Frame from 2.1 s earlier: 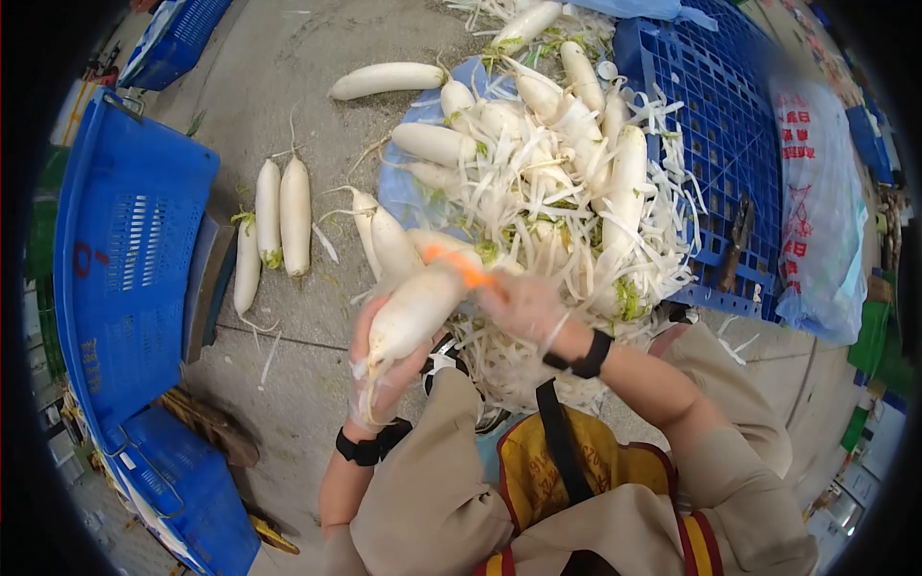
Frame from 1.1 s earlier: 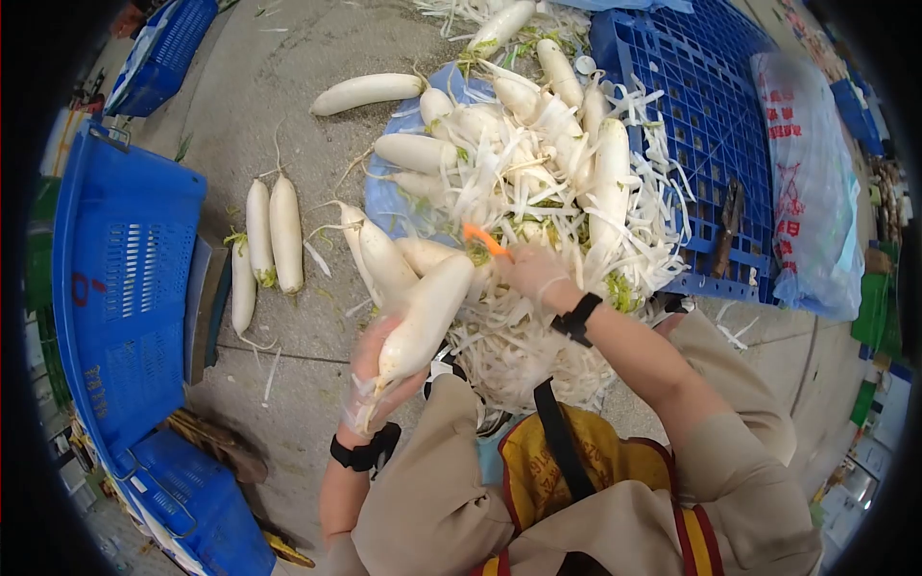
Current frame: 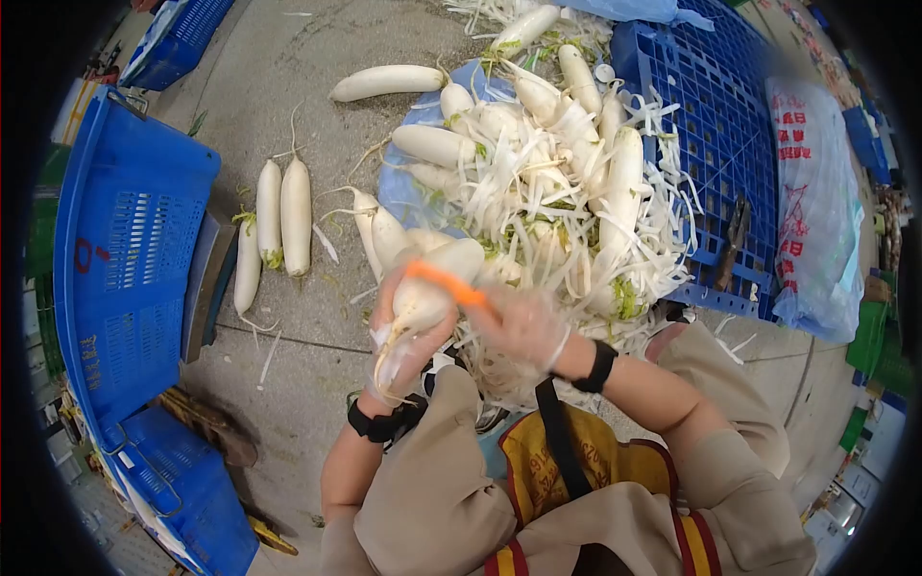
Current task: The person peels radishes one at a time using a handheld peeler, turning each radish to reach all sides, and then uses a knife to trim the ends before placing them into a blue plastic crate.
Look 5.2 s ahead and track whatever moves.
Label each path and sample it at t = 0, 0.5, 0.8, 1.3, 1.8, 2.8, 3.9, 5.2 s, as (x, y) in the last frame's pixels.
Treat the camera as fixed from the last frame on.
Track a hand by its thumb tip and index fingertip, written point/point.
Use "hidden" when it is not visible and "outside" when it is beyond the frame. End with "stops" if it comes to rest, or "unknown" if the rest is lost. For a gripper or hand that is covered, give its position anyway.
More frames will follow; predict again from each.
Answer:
white radish: (435, 285) (432, 288) (431, 292) (437, 297) (438, 289) (434, 301) (433, 306) (433, 242)
orange peeler: (452, 285) (440, 309) (454, 283) (483, 246) (469, 269) (496, 247) (456, 283) (498, 266)
left hand: (447, 317)/(414, 269) (445, 320)/(405, 272) (445, 325)/(408, 278) (445, 337)/(411, 291) (452, 324)/(423, 277) (429, 344)/(398, 303) (419, 358)/(396, 319) (416, 272)/(398, 233)
right hand: (476, 313)/(483, 309) (463, 332)/(469, 325) (477, 312)/(486, 305) (494, 269)/(497, 269) (480, 302)/(486, 291) (505, 266)/(510, 271) (471, 308)/(482, 309) (510, 289)/(517, 290)

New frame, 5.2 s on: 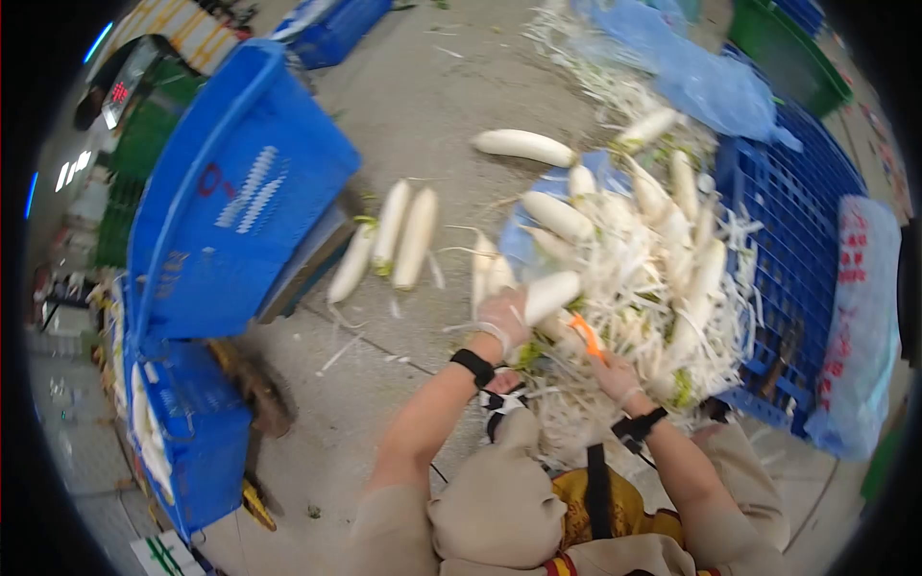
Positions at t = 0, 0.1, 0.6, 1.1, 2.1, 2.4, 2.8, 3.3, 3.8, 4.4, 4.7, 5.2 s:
white radish: (542, 300) (538, 306) (166, 138) hidden hidden hidden hidden hidden hidden hidden hidden hidden
white radish: (700, 297) (700, 297) (700, 297) (705, 289) (568, 332) (543, 302) (544, 313) (552, 312) (550, 316) (546, 325) (548, 324) (523, 346)
orange peeler: (586, 336) (592, 340) (610, 333) (679, 299) (588, 337) (592, 319) (569, 323) (528, 336) (582, 297) (540, 345) (585, 297) (544, 341)
left hand: (520, 320)/(515, 283) (524, 342)/(516, 305) (157, 157)/(174, 147) (466, 259)/(478, 244) (583, 368)/(585, 318) (531, 316)/(513, 287) (539, 340)/(514, 304) (541, 344)/(514, 303) (547, 342)/(518, 302) (538, 360)/(522, 316) (538, 353)/(518, 305) (505, 380)/(484, 338)
right hand: (592, 357)/(595, 360) (594, 360)/(599, 364) (621, 348)/(620, 340) (681, 318)/(705, 317) (590, 320)/(563, 323) (587, 339)/(591, 339) (578, 344)/(578, 333) (550, 359)/(550, 348) (586, 324)/(587, 318) (567, 359)/(571, 348) (591, 319)/(591, 316) (567, 352)/(569, 351)

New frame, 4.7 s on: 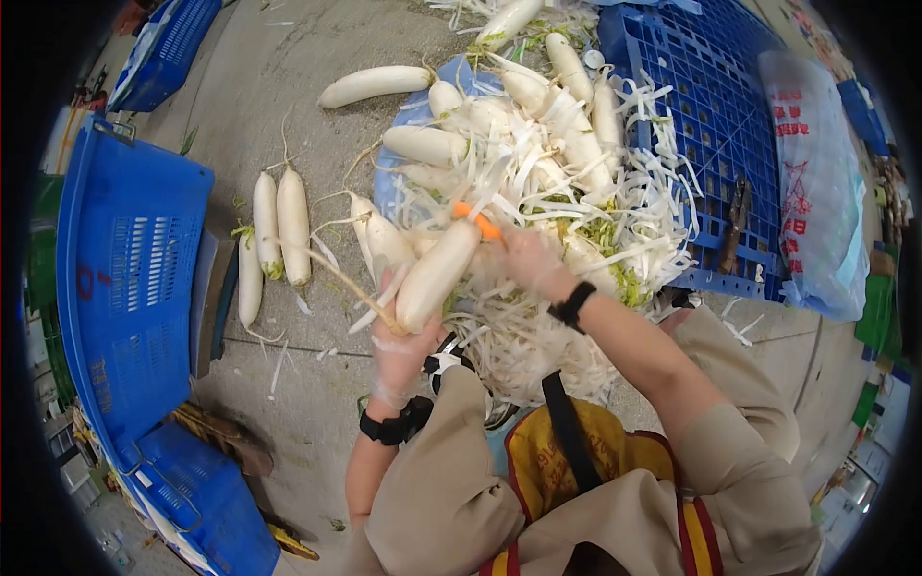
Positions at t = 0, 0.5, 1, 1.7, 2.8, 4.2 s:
white radish: (436, 275) (422, 306) (421, 304) (422, 300) (427, 282) (412, 292)
orange peeler: (480, 222) (444, 291) (484, 235) (474, 240) (426, 313) (444, 265)
left hand: (436, 312)/(392, 268) (416, 351)/(377, 315) (411, 355)/(381, 327) (436, 342)/(403, 305) (439, 326)/(409, 292) (412, 333)/(380, 304)
right hand: (494, 245)/(495, 240) (471, 297)/(478, 291) (492, 252)/(502, 251) (487, 268)/(491, 259) (454, 332)/(445, 312) (465, 294)/(462, 277)

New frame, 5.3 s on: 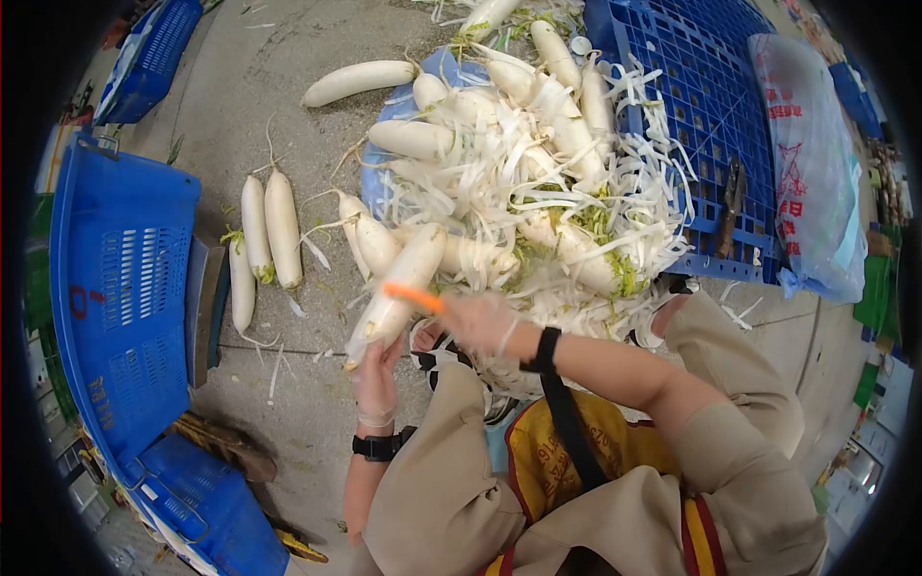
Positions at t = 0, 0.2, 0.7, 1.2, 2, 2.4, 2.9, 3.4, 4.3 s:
white radish: (399, 292) (395, 292) (395, 295) (391, 295) (390, 296) (387, 293) (381, 300) (382, 291) (393, 289)
orange peeler: (416, 298) (456, 220) (405, 289) (424, 250) (454, 217) (400, 302) (431, 236) (443, 215) (390, 318)
left hand: (376, 341)/(377, 321) (365, 337)/(371, 321) (367, 344)/(373, 326) (378, 343)/(361, 322) (385, 341)/(354, 319) (380, 339)/(355, 318) (367, 342)/(365, 326) (355, 330)/(359, 315) (342, 328)/(359, 318)
right hand: (446, 314)/(447, 305) (478, 251)/(481, 239) (441, 305)/(442, 301) (440, 267)/(452, 269) (463, 233)/(477, 237) (437, 309)/(445, 302) (453, 273)/(453, 257) (452, 253)/(464, 241) (418, 338)/(429, 329)

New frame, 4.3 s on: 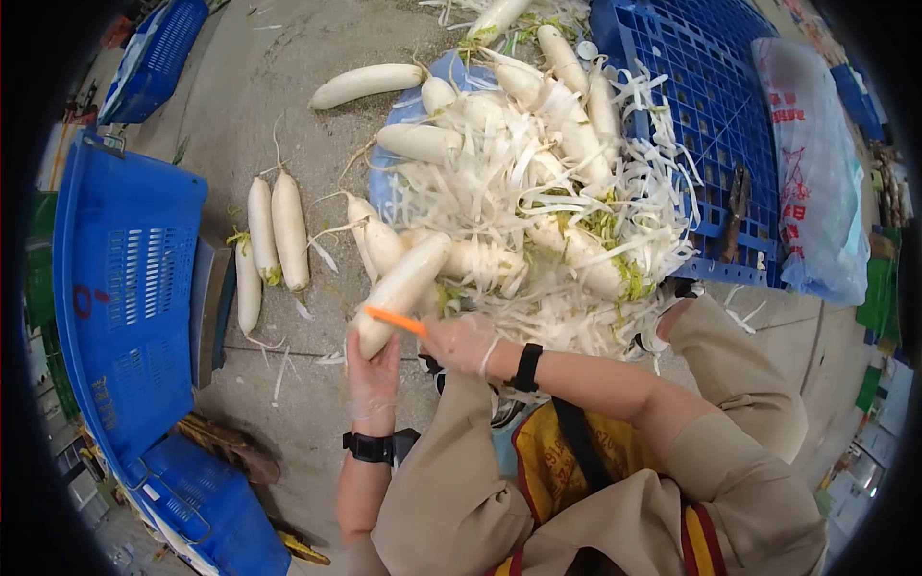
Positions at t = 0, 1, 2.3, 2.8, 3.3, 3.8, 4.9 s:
white radish: (402, 292) (393, 296) (390, 292) (441, 291) (440, 287) (444, 286) (429, 291)
orange peeler: (399, 321) (457, 245) (434, 232) (473, 262) (441, 316) (465, 231) (441, 306)
left hand: (350, 330)/(367, 320) (352, 335)/(358, 318) (340, 307)/(347, 294) (453, 293)/(430, 259) (444, 351)/(426, 332) (439, 336)/(420, 321) (415, 336)/(423, 326)
right hand: (427, 341)/(438, 332) (467, 279)/(471, 271) (444, 256)/(445, 248) (464, 264)/(450, 269) (477, 315)/(478, 305) (491, 246)/(494, 236) (473, 301)/(474, 293)

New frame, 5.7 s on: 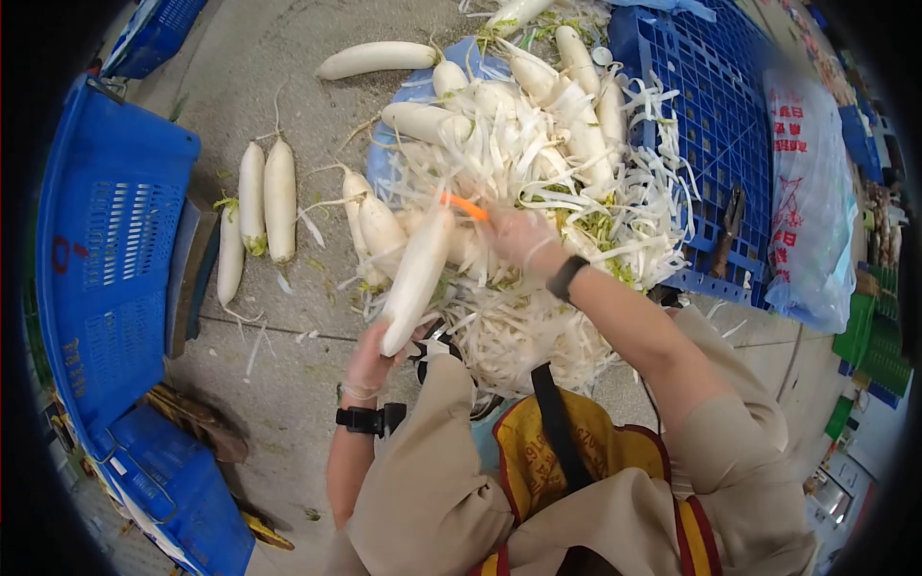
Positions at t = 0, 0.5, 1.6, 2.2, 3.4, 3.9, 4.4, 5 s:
white radish: (418, 278) (411, 280) (409, 288) (408, 288) (445, 255) (422, 274) (411, 271) (468, 266)
orange peeler: (468, 209) (419, 309) (445, 217) (412, 296) (573, 126) (700, 73) (627, 186) (658, 214)
left hand: (385, 317)/(410, 314) (379, 322)/(407, 314) (384, 314)/(411, 306) (377, 317)/(404, 313) (410, 324)/(427, 298) (381, 326)/(411, 301) (373, 323)/(399, 313) (425, 324)/(442, 309)
right hand: (482, 227)/(487, 222) (449, 315)/(450, 305) (465, 242)/(470, 229) (444, 308)/(437, 289) (572, 107)/(557, 132) (722, 69)/(707, 86) (638, 207)/(645, 201) (729, 232)/(731, 234)

